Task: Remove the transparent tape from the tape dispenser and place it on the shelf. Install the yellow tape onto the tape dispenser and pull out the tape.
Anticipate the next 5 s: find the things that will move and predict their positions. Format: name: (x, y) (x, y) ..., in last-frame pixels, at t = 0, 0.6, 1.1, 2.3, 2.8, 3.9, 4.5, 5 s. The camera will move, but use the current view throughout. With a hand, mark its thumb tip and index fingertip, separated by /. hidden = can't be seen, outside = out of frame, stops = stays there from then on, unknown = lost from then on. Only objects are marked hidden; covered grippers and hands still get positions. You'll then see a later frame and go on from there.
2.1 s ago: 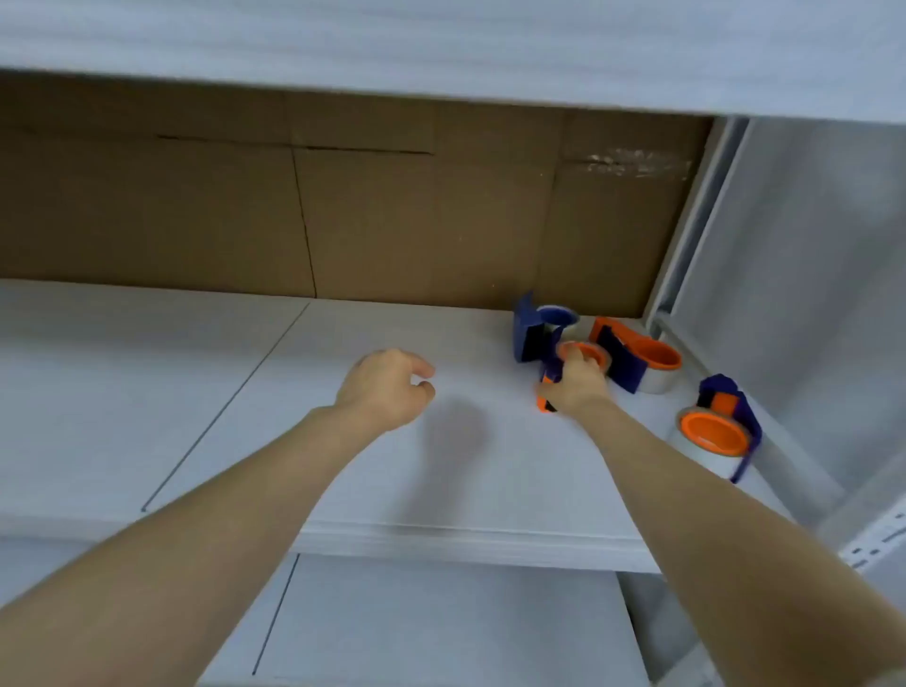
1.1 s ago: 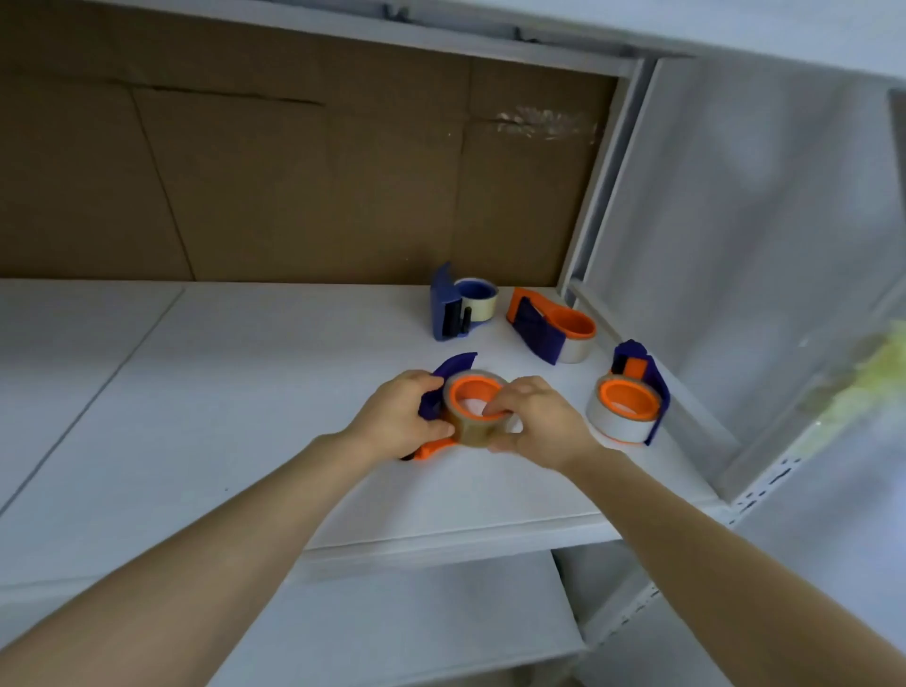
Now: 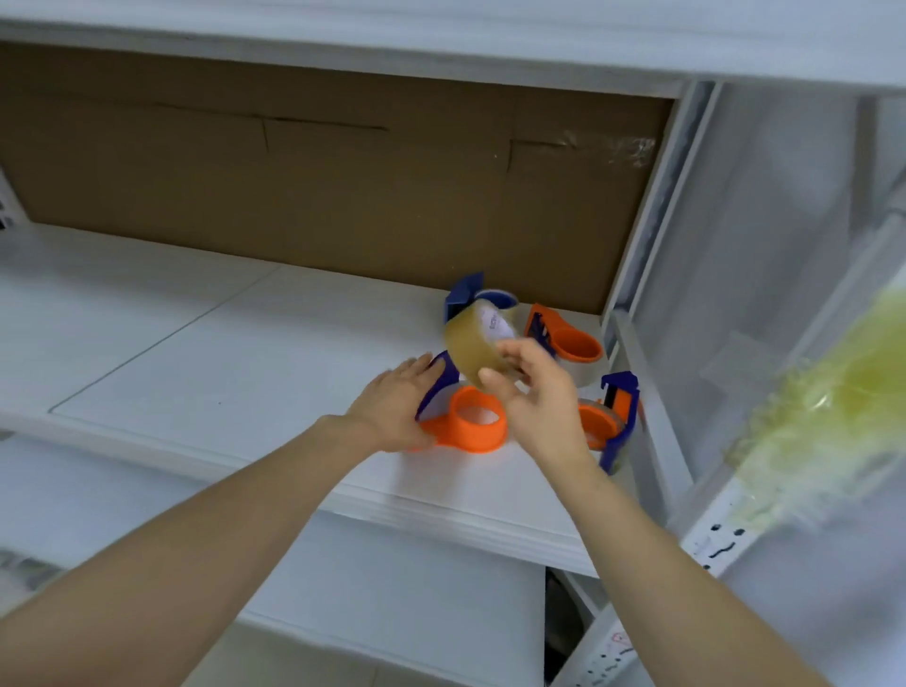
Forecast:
orange and navy tape dispenser: (450, 411) (394, 412) hidden hidden hidden (347, 391) (448, 408) (459, 381)
brownish transparent tape roll: (480, 341) (166, 321) outside outside hidden hidden hidden hidden
yellow tape roll: hidden outside outside outside outside (335, 415) (492, 381) (488, 414)
left hand: (438, 430)/(445, 353) (141, 305)/(159, 313) outside outside outside (327, 376)/(337, 373) (443, 376)/(466, 371) (440, 376)/(433, 356)
right hand: (485, 369)/(486, 350) (183, 325)/(181, 305) outside outside outside (362, 370)/(354, 390) (488, 387)/(503, 362) (487, 439)/(472, 402)

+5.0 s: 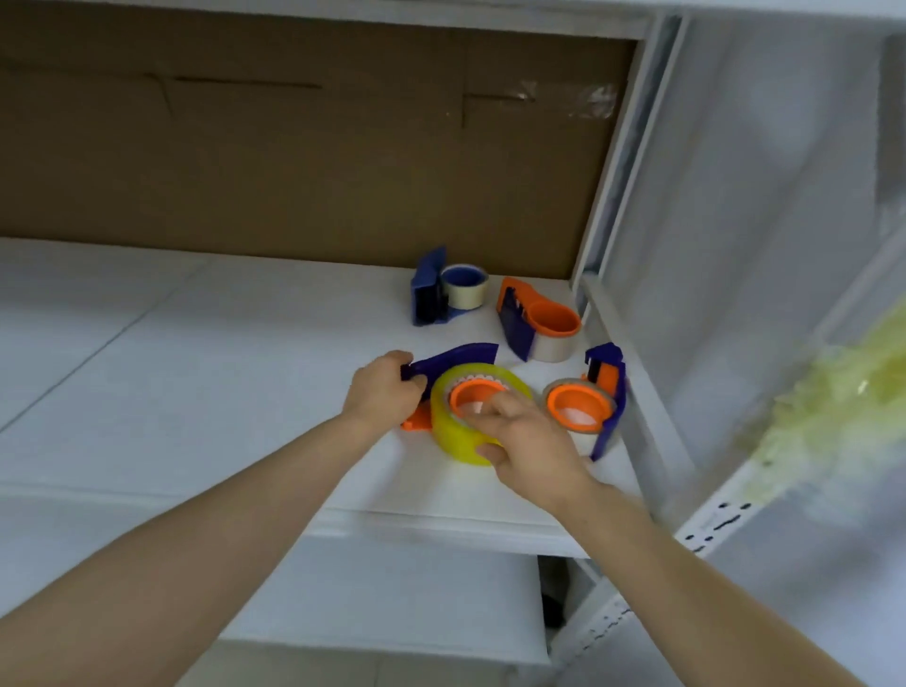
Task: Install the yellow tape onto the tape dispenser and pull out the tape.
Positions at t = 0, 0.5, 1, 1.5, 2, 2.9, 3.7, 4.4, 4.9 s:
orange and navy tape dispenser: (442, 380) (432, 384) (449, 351) (415, 344) (392, 351) (387, 356) stops
yellow tape roll: (477, 411) (458, 440) (427, 406) (384, 419) (370, 426) (360, 436) stops
left hand: (419, 374)/(407, 350) (395, 400)/(387, 393) (375, 367)/(376, 388) (390, 407)/(407, 396) (374, 388)/(394, 397) (365, 405)/(380, 407) (369, 416)/(390, 404) (366, 408)/(386, 407) (361, 402)/(378, 403)
right hand: (480, 438)/(458, 400) (468, 405)/(471, 325) (451, 406)/(464, 399) (430, 364)/(424, 387) (395, 405)/(395, 419) (380, 456)/(386, 435) (380, 435)/(385, 413) (378, 439)/(386, 419) (377, 433)/(381, 413)

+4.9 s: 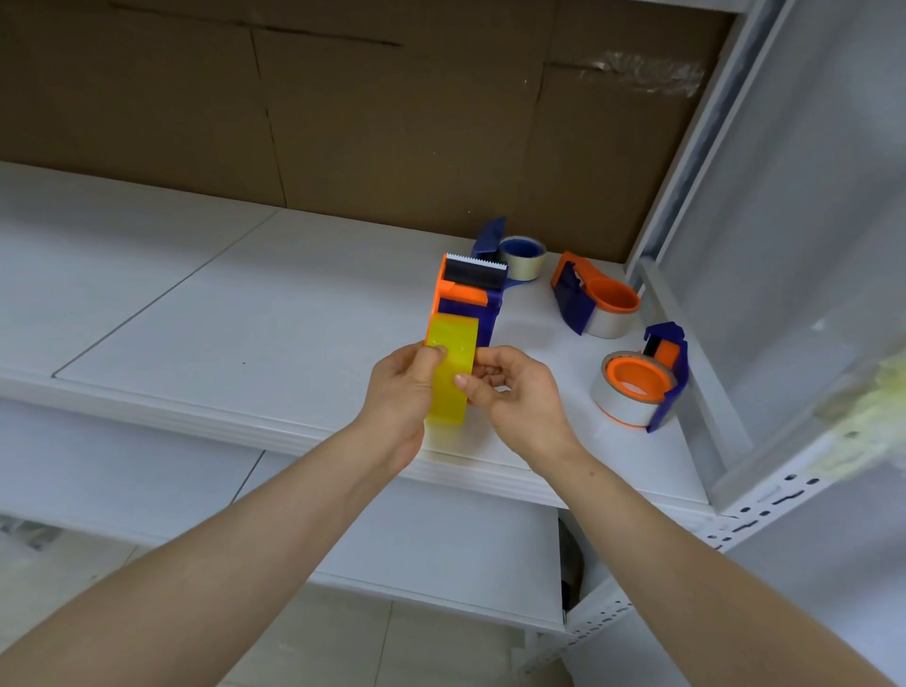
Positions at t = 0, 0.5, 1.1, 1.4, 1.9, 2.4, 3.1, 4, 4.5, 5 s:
orange and navy tape dispenser: (467, 305) (463, 300) (460, 284) (432, 274) (504, 273) (443, 277) (438, 302) (437, 297) stops
yellow tape roll: (450, 368) (457, 364) (505, 342) (521, 352) (512, 362) (486, 344) (452, 362) (454, 358) stops
left hand: (440, 344)/(459, 345) (438, 340)/(465, 341) (451, 319)/(452, 309) (426, 314)/(433, 301) (542, 350)/(507, 307) (494, 348)/(477, 313) (465, 383)/(465, 346) (468, 369)/(467, 346) (468, 355)/(465, 335) (467, 354)/(464, 335)
right hand: (454, 374)/(457, 357) (448, 367)/(454, 349) (502, 346)/(503, 327) (558, 310)/(549, 319) (585, 271)/(555, 290) (504, 320)/(497, 301) (474, 372)/(473, 333) (453, 338)/(449, 331) (450, 331)/(447, 313) (448, 331)/(447, 319)

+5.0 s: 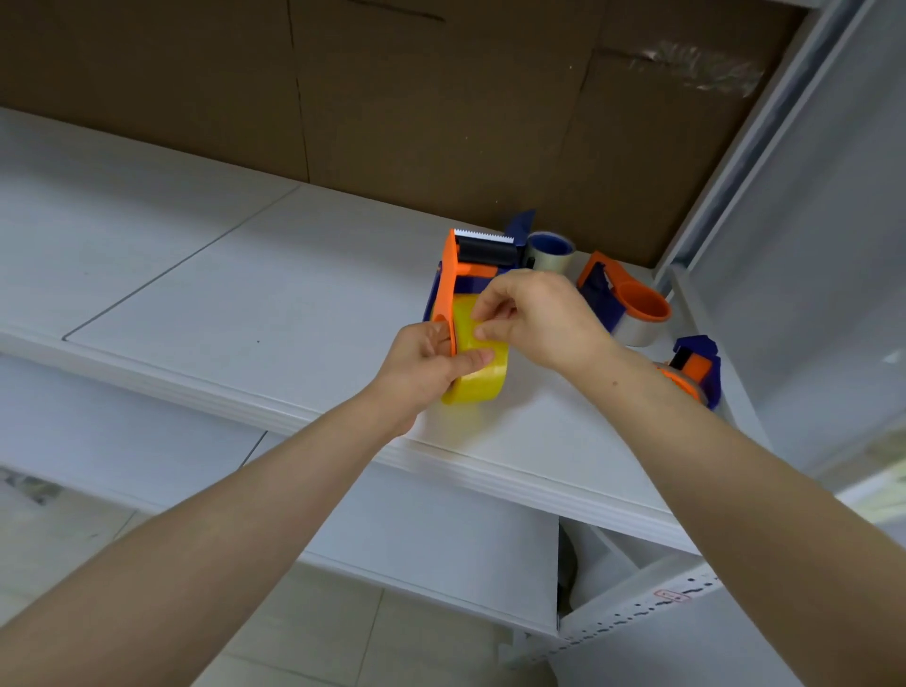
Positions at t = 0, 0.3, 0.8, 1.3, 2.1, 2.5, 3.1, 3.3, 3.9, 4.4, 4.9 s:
orange and navy tape dispenser: (464, 285) (464, 284) (465, 281) (468, 280) (498, 317) (503, 316) (503, 322) (508, 322) (513, 318) (500, 313) (491, 319)
yellow tape roll: (477, 350) (481, 350) (481, 352) (481, 349) (466, 352) (466, 353) (456, 361) (466, 361) (462, 356) (439, 350) (435, 357)
left hand: (493, 353)/(491, 333) (496, 351)/(494, 331) (497, 352)/(494, 331) (495, 348)/(493, 327) (493, 331)/(496, 329) (496, 342)/(494, 337) (482, 320)/(476, 325) (490, 317)/(482, 330) (485, 327)/(483, 327) (472, 293)/(456, 326) (458, 303)/(451, 321)
right hand: (475, 327)/(475, 314) (481, 316)/(483, 310) (490, 326)/(494, 314) (491, 316)/(495, 305) (492, 279)/(501, 285) (513, 275)/(516, 282) (509, 290)/(530, 295) (518, 301)/(531, 302) (514, 267)/(530, 272) (543, 239)/(552, 254) (544, 237)/(551, 262)

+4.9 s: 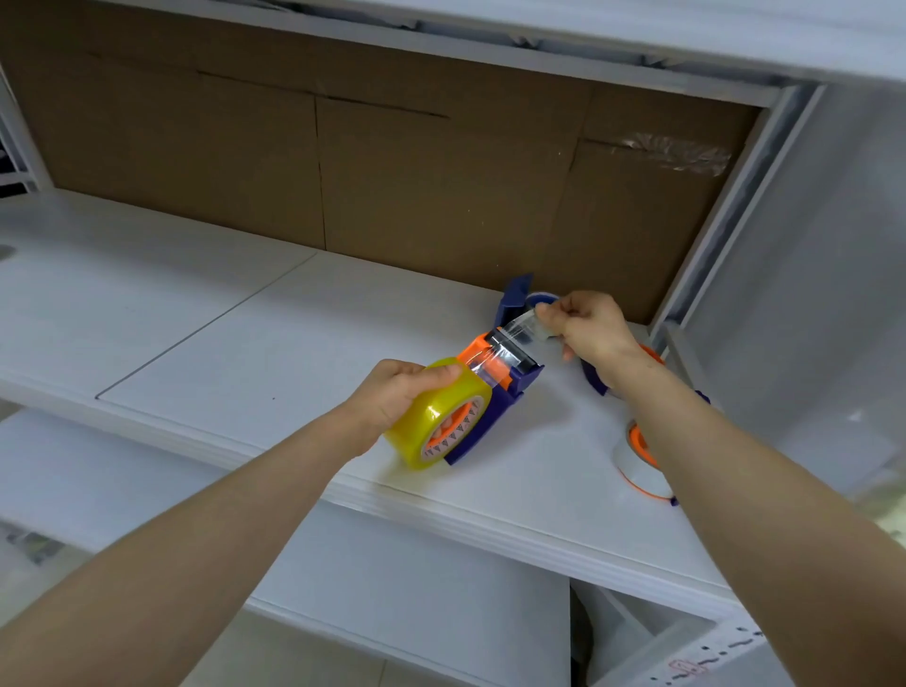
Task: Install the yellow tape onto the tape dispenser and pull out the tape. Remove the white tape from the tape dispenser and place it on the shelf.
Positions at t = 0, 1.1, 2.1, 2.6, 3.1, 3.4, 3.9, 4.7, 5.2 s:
orange and navy tape dispenser: (490, 380) (470, 374) (477, 372) (475, 363) (483, 342) (459, 334) (445, 336) (442, 332) (462, 324)
yellow tape roll: (439, 415) (421, 417) (430, 414) (432, 407) (472, 393) (452, 377) (441, 379) (441, 379) (470, 364)
blue tape dispenser: (517, 299) (517, 299) (517, 299) (517, 299) (517, 299) (517, 299) (511, 298) (518, 316) (531, 389)
white tape roll: (544, 303) (544, 303) (544, 303) (544, 303) (544, 303) (544, 303) (546, 300) (549, 294) (571, 356)
left hand: (460, 364)/(454, 381) (426, 356)/(428, 384) (437, 347)/(435, 375) (436, 338)/(432, 367) (406, 325)/(424, 365) (402, 323)/(404, 348) (389, 298)/(389, 318) (429, 338)/(423, 327) (474, 392)/(458, 370)
right hand: (538, 303)/(545, 325) (479, 364)/(460, 370) (469, 316)/(480, 344) (478, 333)/(478, 348) (487, 384)/(508, 376) (469, 364)/(490, 359) (510, 284)/(529, 289) (500, 325)/(515, 285) (500, 413)/(513, 347)

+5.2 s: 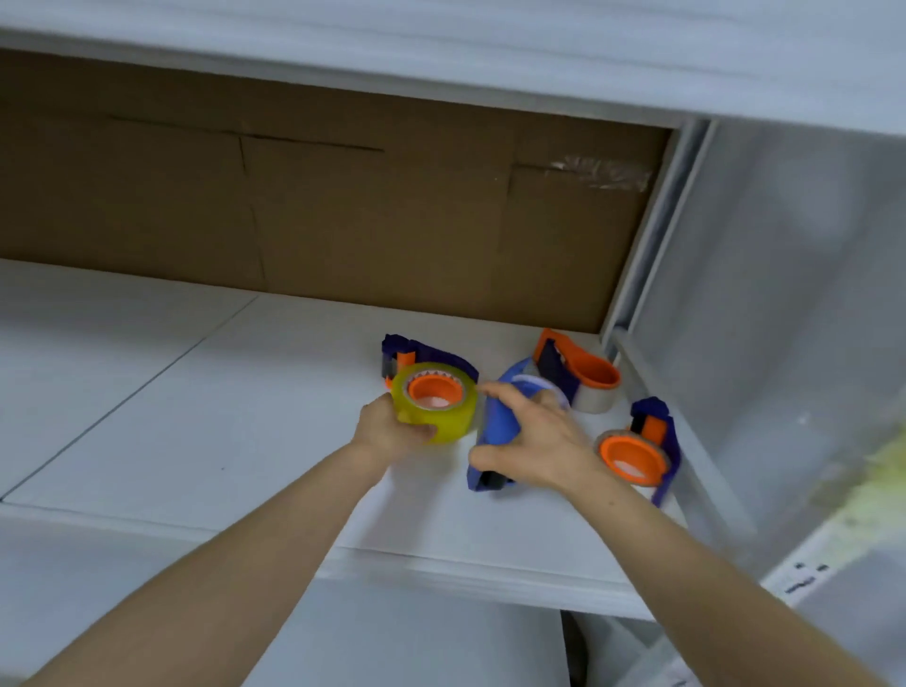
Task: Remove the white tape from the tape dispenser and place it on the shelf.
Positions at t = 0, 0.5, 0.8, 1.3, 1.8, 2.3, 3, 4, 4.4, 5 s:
yellow tape roll: (435, 401) (452, 379) stops
blue tape dispenser: (503, 432) (463, 456) (461, 460) (470, 465) (479, 483) (477, 482) (478, 465) (418, 443) (408, 434) (408, 434)
white tape roll: (539, 395) (500, 452) (493, 451) (499, 465) (513, 445) (519, 394) (543, 415) stops
left hand: (442, 431)/(423, 408) (434, 416)/(436, 402) (476, 479)/(473, 409) (465, 490)/(457, 403) (456, 485)/(475, 407) (493, 378)/(502, 382) (476, 457)/(473, 417) (327, 414)/(289, 380) (191, 413)/(169, 378) (282, 398)/(283, 372)
right hand: (472, 453)/(476, 380) (486, 450)/(468, 388) (494, 461)/(492, 461) (489, 476)/(497, 494) (509, 465)/(502, 464) (535, 406)/(525, 386) (556, 428)/(537, 412) (416, 431)/(442, 402) (277, 400)/(291, 370) (416, 362)/(412, 343)

